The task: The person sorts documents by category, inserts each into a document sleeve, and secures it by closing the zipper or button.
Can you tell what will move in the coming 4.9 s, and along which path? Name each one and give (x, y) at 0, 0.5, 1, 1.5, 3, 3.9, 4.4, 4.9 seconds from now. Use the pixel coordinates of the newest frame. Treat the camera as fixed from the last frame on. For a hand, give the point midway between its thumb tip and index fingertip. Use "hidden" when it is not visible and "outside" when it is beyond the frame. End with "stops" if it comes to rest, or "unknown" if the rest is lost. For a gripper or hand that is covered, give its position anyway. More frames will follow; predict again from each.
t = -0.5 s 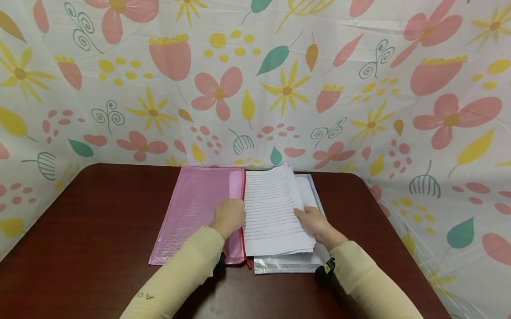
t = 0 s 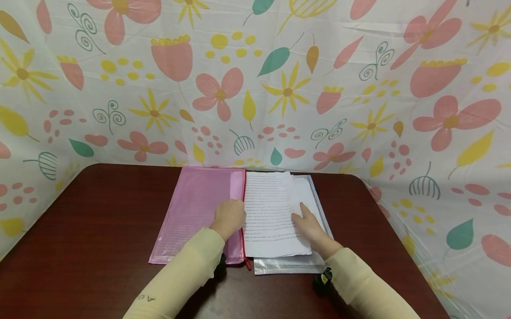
pink zippered document sleeve: (203, 214) (203, 213) (203, 213) (204, 213) (208, 211) (209, 209) stops
stack of printed text pages: (271, 214) (272, 212) (272, 208) (268, 209) (246, 209) (229, 207) (223, 207) (215, 206)
left hand: (248, 215) (247, 215) (246, 214) (247, 213) (246, 209) (246, 206) stops
right hand: (307, 207) (307, 209) (308, 208) (301, 210) (282, 210) (268, 211) (262, 211) (255, 212)

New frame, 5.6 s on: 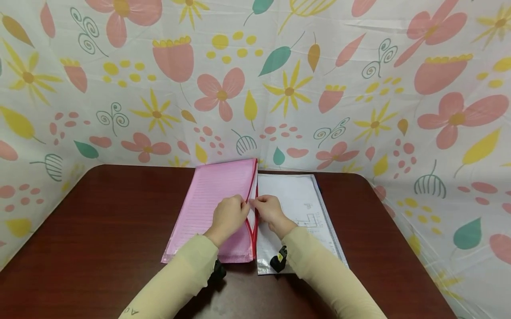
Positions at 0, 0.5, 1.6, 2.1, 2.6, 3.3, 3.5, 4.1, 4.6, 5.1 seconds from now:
pink zippered document sleeve: (216, 209) (218, 210) (218, 212) (213, 207) (207, 213) stops
stack of printed text pages: (218, 208) (220, 209) (219, 211) (214, 207) (209, 213) stops
left hand: (253, 208) (252, 210) (253, 212) (249, 206) (250, 212) (251, 230) (251, 235) unknown
right hand: (259, 202) (260, 204) (259, 202) (262, 206) (252, 246) (257, 264) (258, 263) (257, 260) (256, 258) (256, 251)

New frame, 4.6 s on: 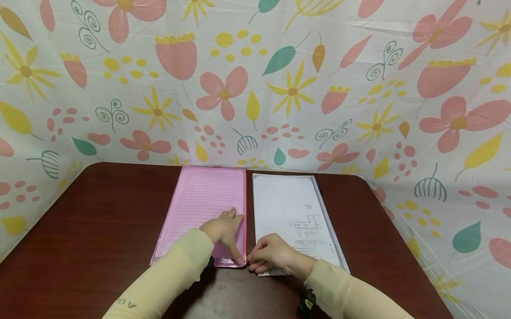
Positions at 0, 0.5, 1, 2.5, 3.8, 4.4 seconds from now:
right hand: (257, 259) (257, 252) (258, 245) (256, 223) (254, 208) (254, 201)

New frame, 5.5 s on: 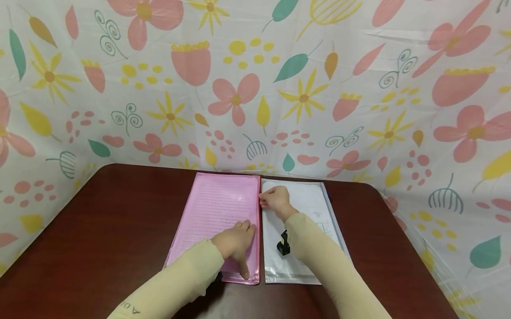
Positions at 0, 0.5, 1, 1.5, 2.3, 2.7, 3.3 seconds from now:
right hand: (268, 197) (269, 200) (270, 203) (270, 195) (268, 187) (271, 180) unknown

